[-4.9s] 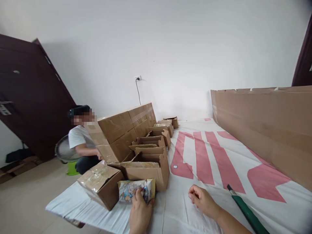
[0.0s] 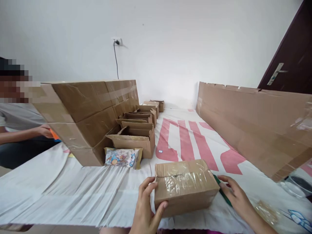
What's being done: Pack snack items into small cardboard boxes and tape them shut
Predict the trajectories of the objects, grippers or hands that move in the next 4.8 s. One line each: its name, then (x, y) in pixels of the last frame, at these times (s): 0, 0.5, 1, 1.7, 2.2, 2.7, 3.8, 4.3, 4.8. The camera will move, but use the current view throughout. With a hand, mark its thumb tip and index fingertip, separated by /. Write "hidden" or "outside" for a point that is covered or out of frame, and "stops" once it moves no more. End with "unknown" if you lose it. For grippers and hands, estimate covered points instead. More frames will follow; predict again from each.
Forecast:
small cardboard box: (184, 187) (185, 187) (180, 190) (184, 188) (183, 188) (184, 188) (187, 195) (179, 191) hidden
green utility knife: (222, 190) (226, 163) (176, 178) (201, 175) (197, 177) hidden (231, 209) stops
left hand: (163, 199)/(158, 184) (161, 203)/(159, 192) (161, 202)/(159, 191) (160, 201)/(159, 191) (160, 203)/(159, 192) (160, 202)/(159, 192) (157, 214)/(159, 211) (161, 210)/(145, 170) unknown
right hand: (223, 185)/(216, 178) (228, 167)/(224, 161) (185, 181)/(172, 176) (212, 180)/(196, 173) (206, 180)/(187, 175) unknown

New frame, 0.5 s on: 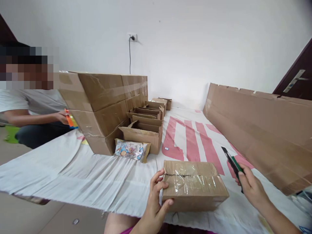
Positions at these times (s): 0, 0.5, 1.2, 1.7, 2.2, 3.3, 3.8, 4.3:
small cardboard box: (193, 186) (188, 188) (191, 187) (190, 186) (191, 187) (195, 194) (186, 188) hidden
green utility knife: (235, 168) (186, 175) (212, 176) (208, 177) hidden (240, 213) stops
left hand: (168, 197)/(167, 186) (168, 197)/(167, 186) (167, 196)/(166, 186) (167, 197)/(167, 187) (167, 196)/(166, 186) (164, 208)/(168, 205) (167, 204)/(153, 164) unknown
right hand: (237, 172)/(232, 165) (195, 179)/(182, 173) (223, 183)/(206, 173) (216, 181)/(196, 175) unknown

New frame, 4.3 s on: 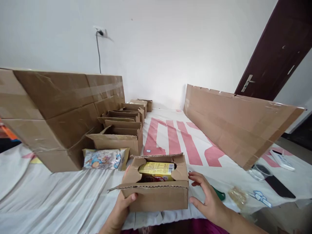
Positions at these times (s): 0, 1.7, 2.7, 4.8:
yellow snack box: (157, 171) (162, 176) (194, 160) (181, 190)
right hand: (192, 196)/(190, 178) (176, 181)/(173, 163) (213, 168)/(211, 153) (199, 195)/(197, 179)

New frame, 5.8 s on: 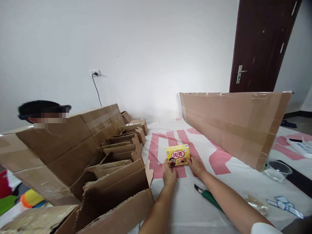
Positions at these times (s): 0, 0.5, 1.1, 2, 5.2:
yellow snack box: (178, 156) (178, 156) (176, 164) (179, 204) (167, 210)
left hand: (173, 167)/(167, 158) (173, 170)/(166, 160) (185, 219)/(182, 197) outside outside
right hand: (187, 158)/(186, 154) (186, 160)/(186, 154) (183, 169)/(185, 162) (196, 211)/(195, 201) unknown

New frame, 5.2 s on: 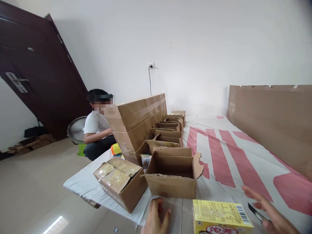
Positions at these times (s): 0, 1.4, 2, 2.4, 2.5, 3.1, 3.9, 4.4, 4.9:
small cardboard box: (172, 174) (167, 178) (168, 171) (166, 160) (165, 156) (167, 153) stops
yellow snack box: (221, 218) (221, 218) (221, 218) (221, 218) (221, 218) (221, 218) (214, 168) (206, 178) (167, 171)
left hand: (165, 206)/(162, 202) (160, 205)/(154, 194) (170, 186)/(158, 175) (171, 170)/(159, 162) (172, 167)/(159, 160) (174, 169)/(162, 159) (199, 157)/(202, 157) (197, 184)/(194, 169) (162, 192)/(153, 185)

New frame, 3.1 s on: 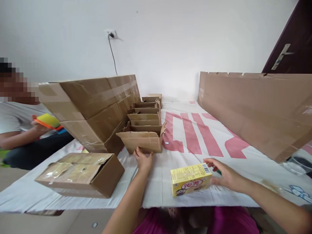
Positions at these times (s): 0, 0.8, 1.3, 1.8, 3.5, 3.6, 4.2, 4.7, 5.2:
green utility knife: (219, 172) (219, 172) (219, 172) (219, 172) (219, 172) (219, 172) (219, 172) (232, 158) (195, 159)
yellow snack box: (191, 179) (186, 144) (180, 153) (144, 155) (139, 151) stops
small cardboard box with yellowish tape: (82, 174) (82, 174) (82, 174) (82, 174) (174, 183) (180, 179) (193, 180) (202, 175) (202, 175)
left hand: (152, 152)/(138, 146) (174, 137)/(177, 137) (173, 160)/(170, 149) (141, 175)/(130, 171) unknown
right hand: (209, 180)/(203, 162) (195, 148)/(195, 142) (189, 160)/(190, 152) (158, 166)/(158, 156) (202, 203)/(197, 173) (210, 185)/(205, 171) (220, 179)/(214, 169) (233, 156)/(224, 149) (196, 158)/(184, 155)

